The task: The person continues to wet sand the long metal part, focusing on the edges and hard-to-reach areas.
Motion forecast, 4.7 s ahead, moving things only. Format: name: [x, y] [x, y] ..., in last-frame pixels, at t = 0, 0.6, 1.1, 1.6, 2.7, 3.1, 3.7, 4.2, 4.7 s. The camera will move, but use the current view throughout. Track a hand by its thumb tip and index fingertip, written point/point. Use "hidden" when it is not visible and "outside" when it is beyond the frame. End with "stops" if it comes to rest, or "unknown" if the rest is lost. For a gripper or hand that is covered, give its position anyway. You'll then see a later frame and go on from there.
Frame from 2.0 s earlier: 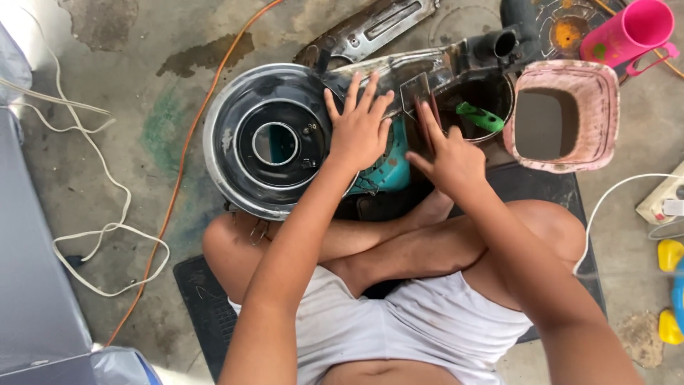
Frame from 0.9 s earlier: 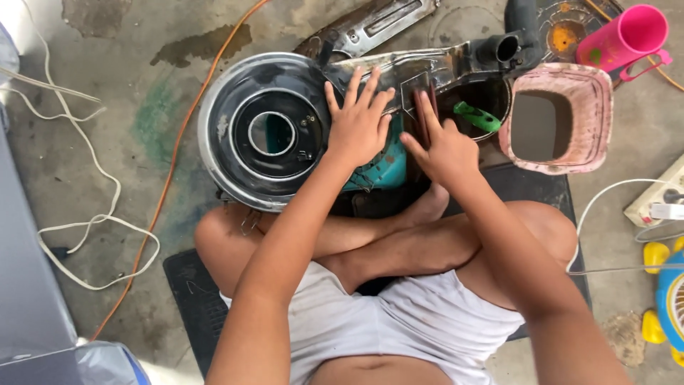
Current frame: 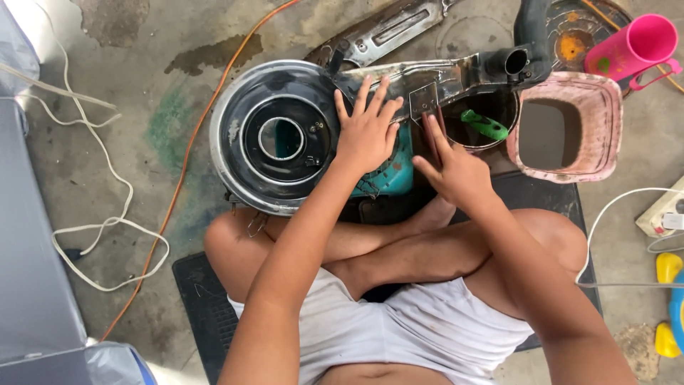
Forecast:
folded reddish-brown sandpaper: [433, 130] [432, 122] [433, 121] [435, 119] [431, 116] [430, 117] [429, 129] [425, 126] [428, 122]
left hand: [396, 121]/[399, 102] [395, 122]/[400, 104] [395, 123]/[400, 104] [394, 122]/[399, 104] [395, 123]/[398, 98] [357, 108]/[354, 81] [363, 116]/[344, 80] stops
right hand: [412, 157]/[430, 114] [410, 151]/[428, 107] [413, 149]/[430, 106] [411, 147]/[433, 104] [407, 144]/[429, 102] [405, 144]/[430, 103] [403, 153]/[433, 108] [396, 150]/[429, 104] [396, 147]/[429, 103]

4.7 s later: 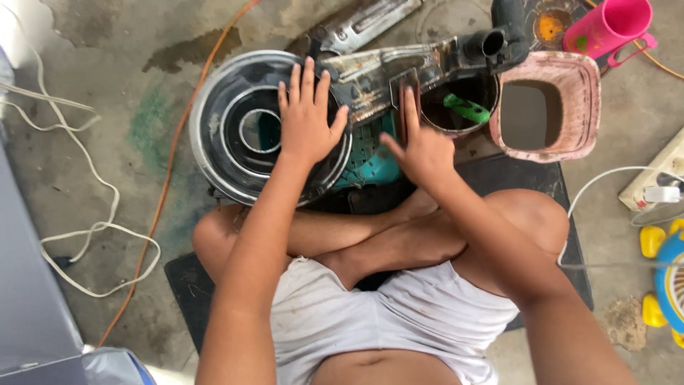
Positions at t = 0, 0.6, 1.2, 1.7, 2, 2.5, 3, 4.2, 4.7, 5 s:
right hand: [380, 136]/[410, 89] [382, 139]/[414, 90] [375, 149]/[416, 95] [369, 149]/[416, 98] [367, 142]/[417, 96] [367, 142]/[415, 98] [367, 140]/[415, 96] [379, 129]/[419, 89] stops

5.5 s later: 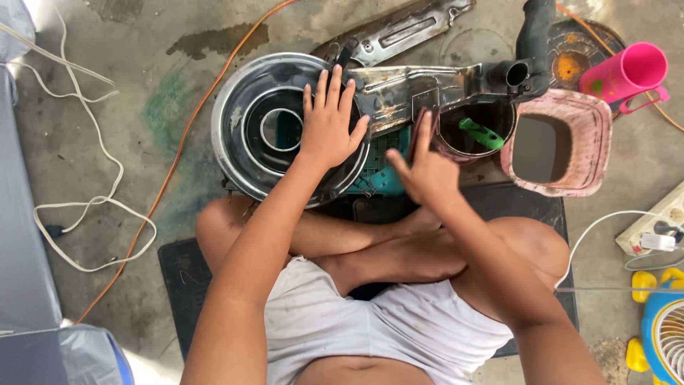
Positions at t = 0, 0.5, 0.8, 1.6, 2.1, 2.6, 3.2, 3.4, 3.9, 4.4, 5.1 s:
folded reddish-brown sandpaper: [421, 129] [422, 131] [423, 129] [420, 132] [420, 133] [424, 130] [425, 125] [421, 131] [424, 132] [425, 132] [440, 122]
right hand: [390, 147]/[433, 109] [390, 147]/[434, 110] [395, 146]/[435, 109] [384, 149]/[431, 112] [384, 148]/[433, 111] [387, 148]/[438, 111] [389, 148]/[433, 109] [385, 148]/[433, 109] [382, 155]/[442, 117] [384, 150]/[446, 117] [392, 138]/[447, 111]

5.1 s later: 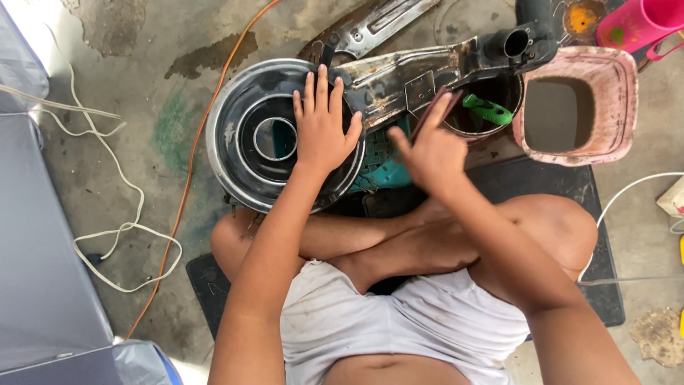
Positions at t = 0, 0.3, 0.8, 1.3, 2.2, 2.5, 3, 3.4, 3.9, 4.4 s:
folded reddish-brown sandpaper: [436, 111] [419, 119] [426, 114] [432, 110] [418, 125] [414, 127] [424, 119] stops
right hand: [388, 135]/[442, 98] [381, 140]/[436, 99] [384, 138]/[440, 98] [383, 140]/[439, 99] [377, 152]/[430, 107] [375, 155]/[426, 106] [384, 146]/[437, 101] [377, 146]/[433, 104] [384, 142]/[437, 101] [387, 147]/[431, 98]

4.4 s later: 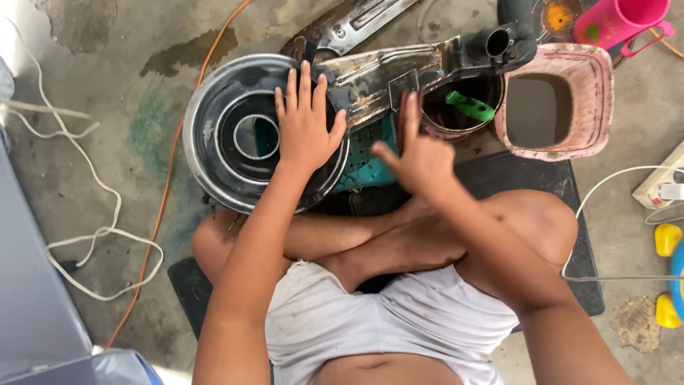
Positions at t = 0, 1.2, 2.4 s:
right hand: [373, 143]/[417, 93] [374, 132]/[411, 84] [389, 150]/[405, 102]

